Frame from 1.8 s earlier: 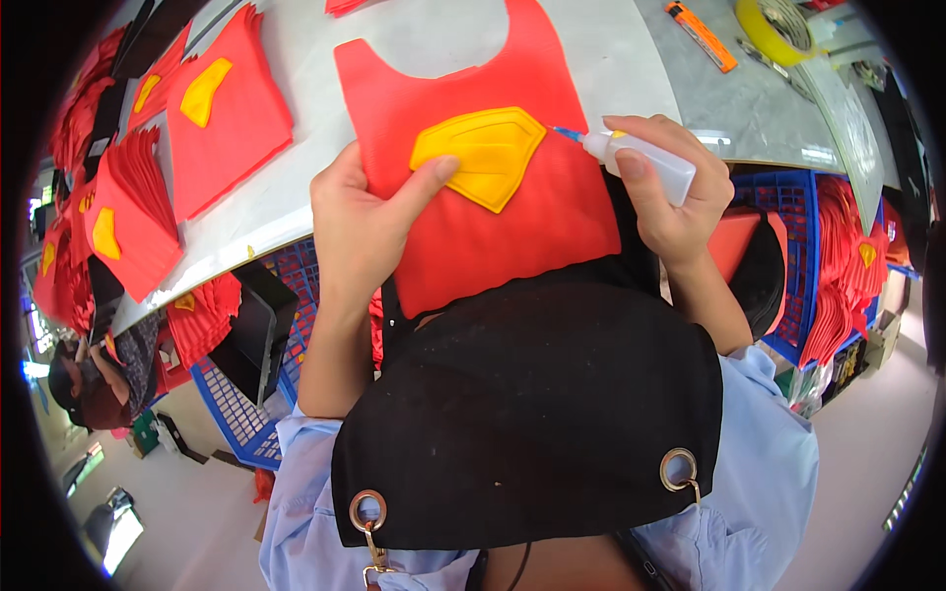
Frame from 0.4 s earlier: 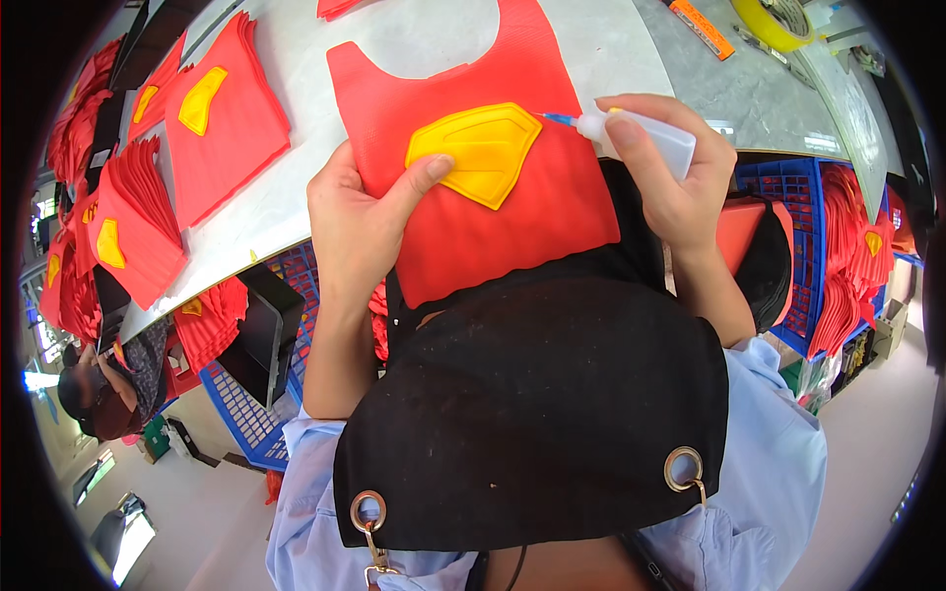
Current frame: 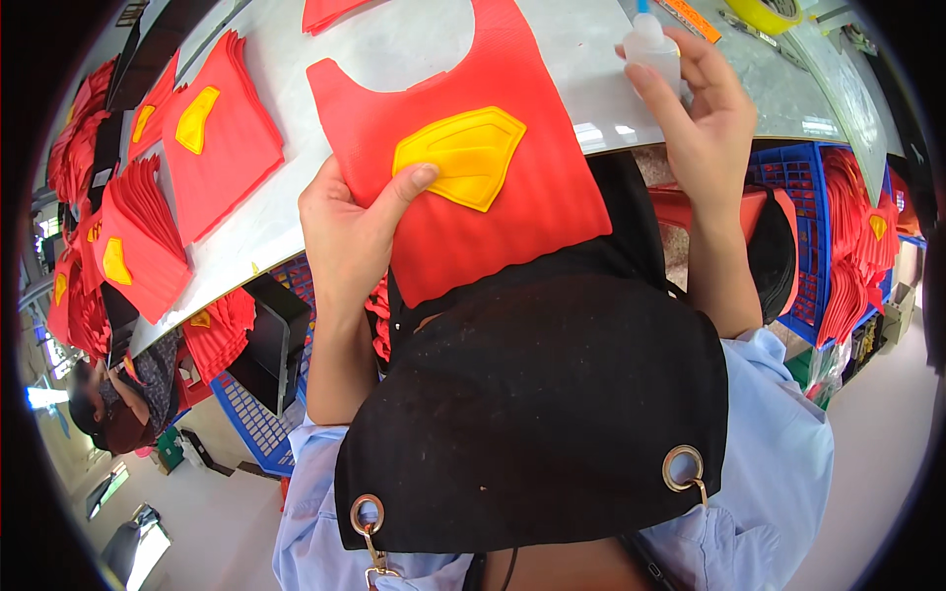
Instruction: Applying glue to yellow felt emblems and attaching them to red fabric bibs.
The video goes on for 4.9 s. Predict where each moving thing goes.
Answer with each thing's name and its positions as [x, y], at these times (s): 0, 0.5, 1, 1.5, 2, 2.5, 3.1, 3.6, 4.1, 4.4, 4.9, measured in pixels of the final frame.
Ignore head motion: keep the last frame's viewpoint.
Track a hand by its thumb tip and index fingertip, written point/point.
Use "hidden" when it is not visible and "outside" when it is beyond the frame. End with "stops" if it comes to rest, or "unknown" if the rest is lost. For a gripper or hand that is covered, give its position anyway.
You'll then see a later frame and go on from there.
white glue bottle with blue nozzle: [652, 56] [637, 58] [637, 58] [637, 58] [637, 58] [637, 58] [637, 58] [637, 58] [679, 48] [667, 45] [667, 45]
red bib with yellow emblem: [463, 165] [473, 170] [481, 164] [479, 164] [472, 159] [462, 157] [196, 162] [200, 139] [184, 154] stops
red bib with yellow emblem: [337, 10] [337, 10] [337, 10] [337, 10] [337, 10] [337, 10] [337, 10] [337, 10] [337, 10] outside outside
left hand: [428, 163]/[407, 140] [432, 169]/[411, 144] [427, 175]/[403, 146] [417, 168]/[399, 155] [404, 159]/[394, 138] [404, 160]/[396, 130] [170, 143]/[174, 126] [177, 108]/[154, 111] outside outside [230, 11]/outside
right hand: [635, 72]/[645, 33] [561, 123]/[575, 49] [518, 154]/[508, 112] [509, 146]/[503, 101] [516, 143]/[509, 93] [515, 134]/[510, 83] [525, 125]/[504, 73] [635, 128]/[638, 81] [644, 59]/[664, 6] [645, 41]/outside [719, 96]/[742, 53]

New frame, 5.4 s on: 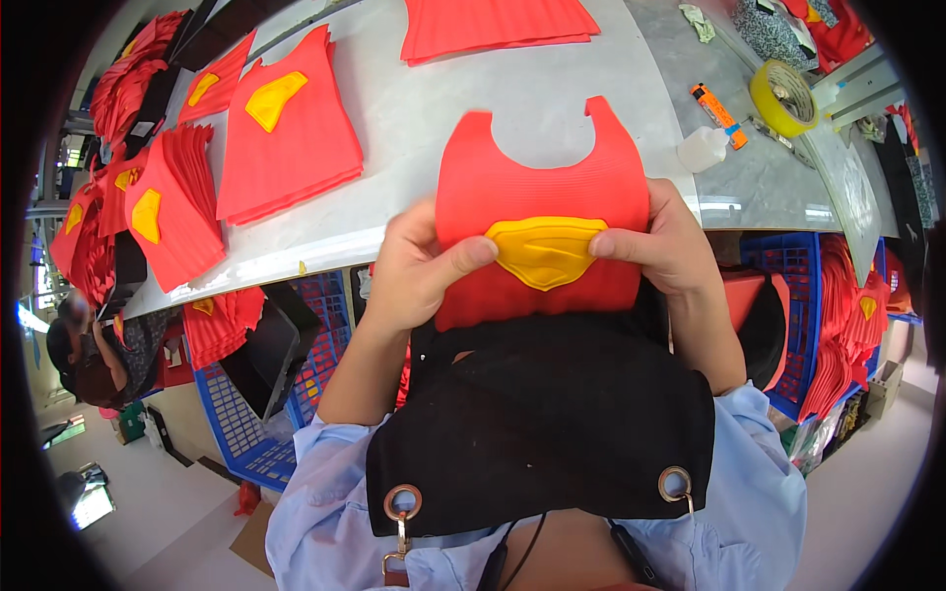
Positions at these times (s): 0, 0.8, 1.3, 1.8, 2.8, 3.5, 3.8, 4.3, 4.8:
white glue bottle with blue nozzle: [704, 148] [704, 148] [704, 148] [704, 148] [704, 146] [565, 185] [581, 174] [664, 224] [701, 158]
red bib with yellow emblem: [542, 239] [535, 271] [536, 263] [536, 231] [532, 234] [531, 239] [532, 239] [539, 235] [542, 230]
left hand: [489, 239]/[483, 177] [483, 174]/[460, 137] [497, 277]/[506, 237] [512, 225]/[494, 184] [512, 213]/[491, 182] [512, 214]/[492, 181] [513, 215]/[491, 181] [509, 212]/[489, 182] [508, 218]/[490, 190]
right hand: [593, 253]/[573, 199] [574, 275]/[558, 240] [582, 248]/[564, 223] [582, 198]/[584, 175] [696, 160]/[746, 120] [522, 184]/[518, 169] [541, 164]/[540, 155] [654, 205]/[642, 191] [687, 166]/[710, 130]

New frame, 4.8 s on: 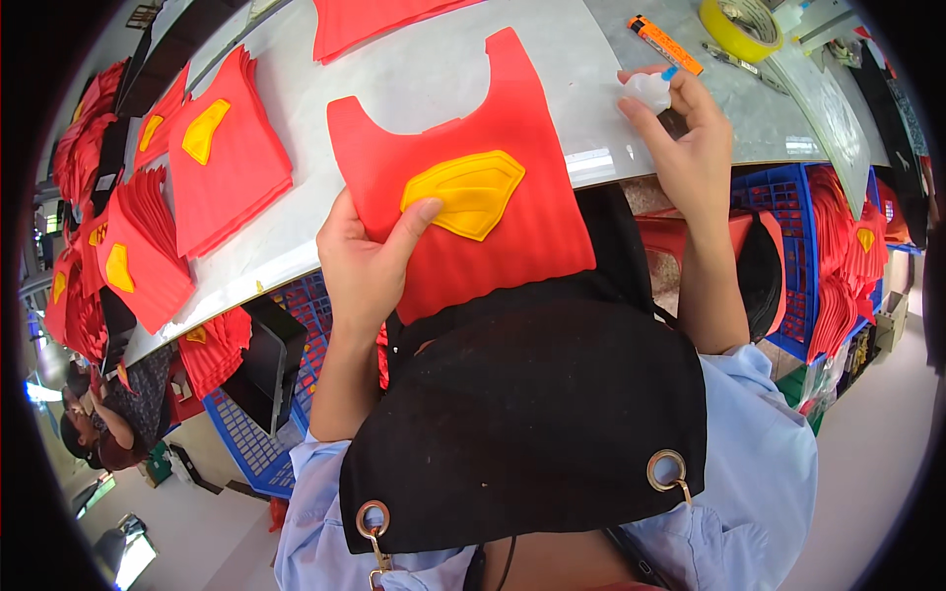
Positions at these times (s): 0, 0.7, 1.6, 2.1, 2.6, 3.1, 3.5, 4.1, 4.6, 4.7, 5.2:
red bib with yellow emblem: [470, 202] [475, 208] [204, 165] [220, 159] stops
red bib with yellow emblem: [377, 19] [377, 19] [377, 19] [377, 19] outside [144, 12] [436, 202] [487, 243] [479, 247] [482, 245] [480, 219]
left hand: [432, 197]/[411, 171] [419, 204]/[404, 172] [165, 139]/[169, 134] [220, 44]/[199, 36] outside [182, 13]/outside [363, 230]/[377, 184] [476, 229]/[442, 192] [354, 161]/[334, 144] [347, 232]/[350, 213] [435, 242]/[420, 205]
right hand: [632, 103]/[653, 60] [510, 190]/[492, 147] [507, 141]/[480, 89] [502, 152]/[480, 94] [503, 179]/[480, 110] [508, 167]/[483, 105] [536, 142]/[490, 120] [508, 269]/[490, 227] [508, 239]/[488, 209] [516, 236]/[496, 206] [511, 205]/[504, 185]

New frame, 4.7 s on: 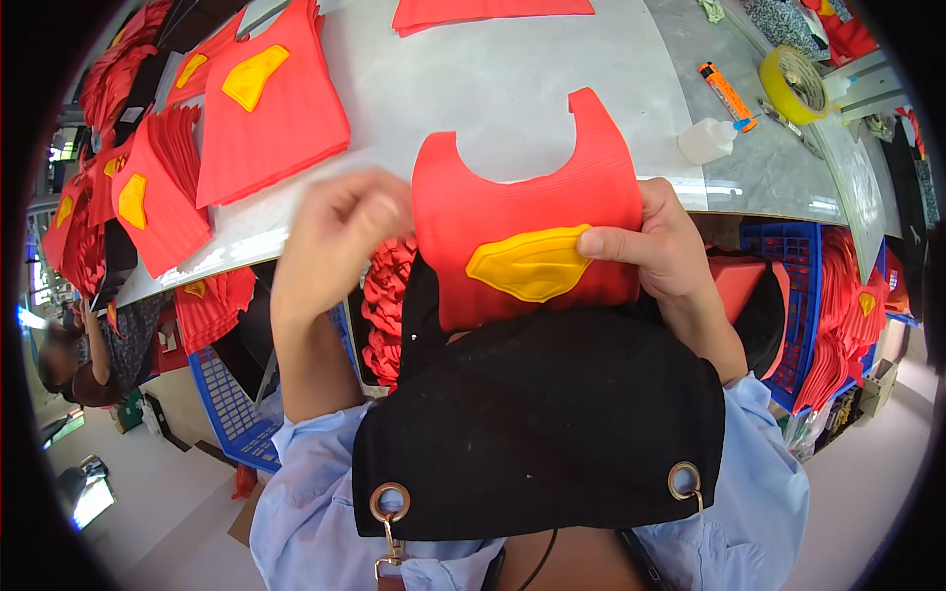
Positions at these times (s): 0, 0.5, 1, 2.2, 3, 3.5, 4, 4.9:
white glue bottle with blue nozzle: [708, 140] [708, 140] [708, 140] [610, 181] [651, 192] [713, 149] stops
red bib with yellow emblem: [532, 248] [534, 223] [517, 213] [532, 219] [532, 215] [532, 214] [526, 212] [535, 193]
left hand: [414, 209]/[413, 191] [496, 237]/[485, 198] [497, 207]/[485, 175] [510, 207]/[482, 177] [509, 209]/[485, 175] [506, 204]/[484, 171] [504, 209]/[482, 171] [485, 190]/[481, 168]
right hand: [583, 245]/[565, 214] [576, 215]/[570, 195] [524, 206]/[526, 175] [570, 197]/[565, 157] [636, 174]/[627, 157] [705, 157]/[716, 124] [615, 182]/[637, 119] [583, 174]/[585, 130]

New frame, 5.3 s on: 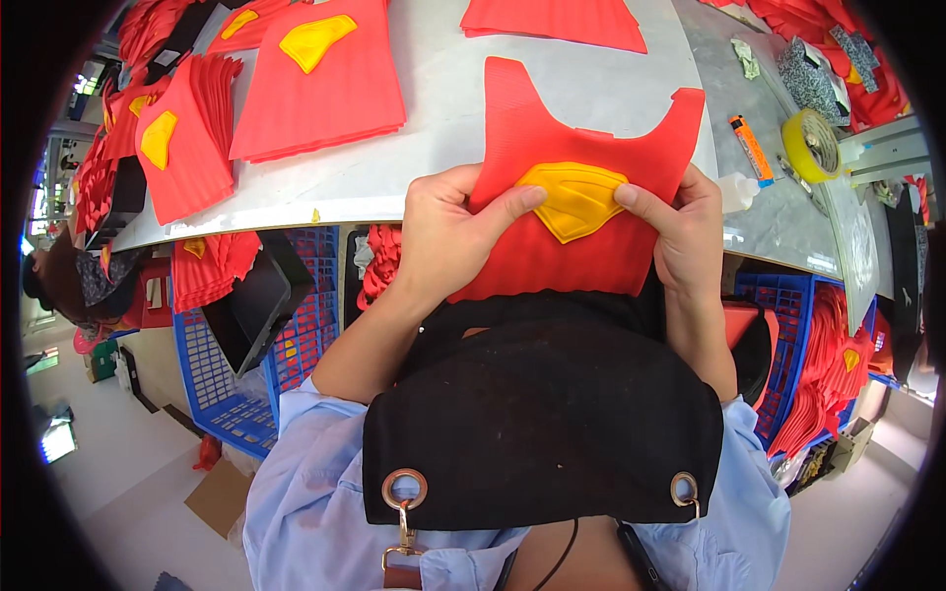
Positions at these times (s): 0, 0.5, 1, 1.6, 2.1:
red bib with yellow emblem: [573, 202] [563, 194] [312, 72] [349, 69] [349, 69]
red bib with yellow emblem: [550, 19] [550, 19] [550, 19] [550, 19] outside
left hand: [535, 197]/[529, 179] [522, 176]/[507, 131] [271, 34]/[278, 25] outside outside
right hand: [621, 190]/[628, 155] [624, 189]/[628, 150] [641, 198]/[640, 158] [633, 207]/[633, 190] [624, 211]/[629, 198]

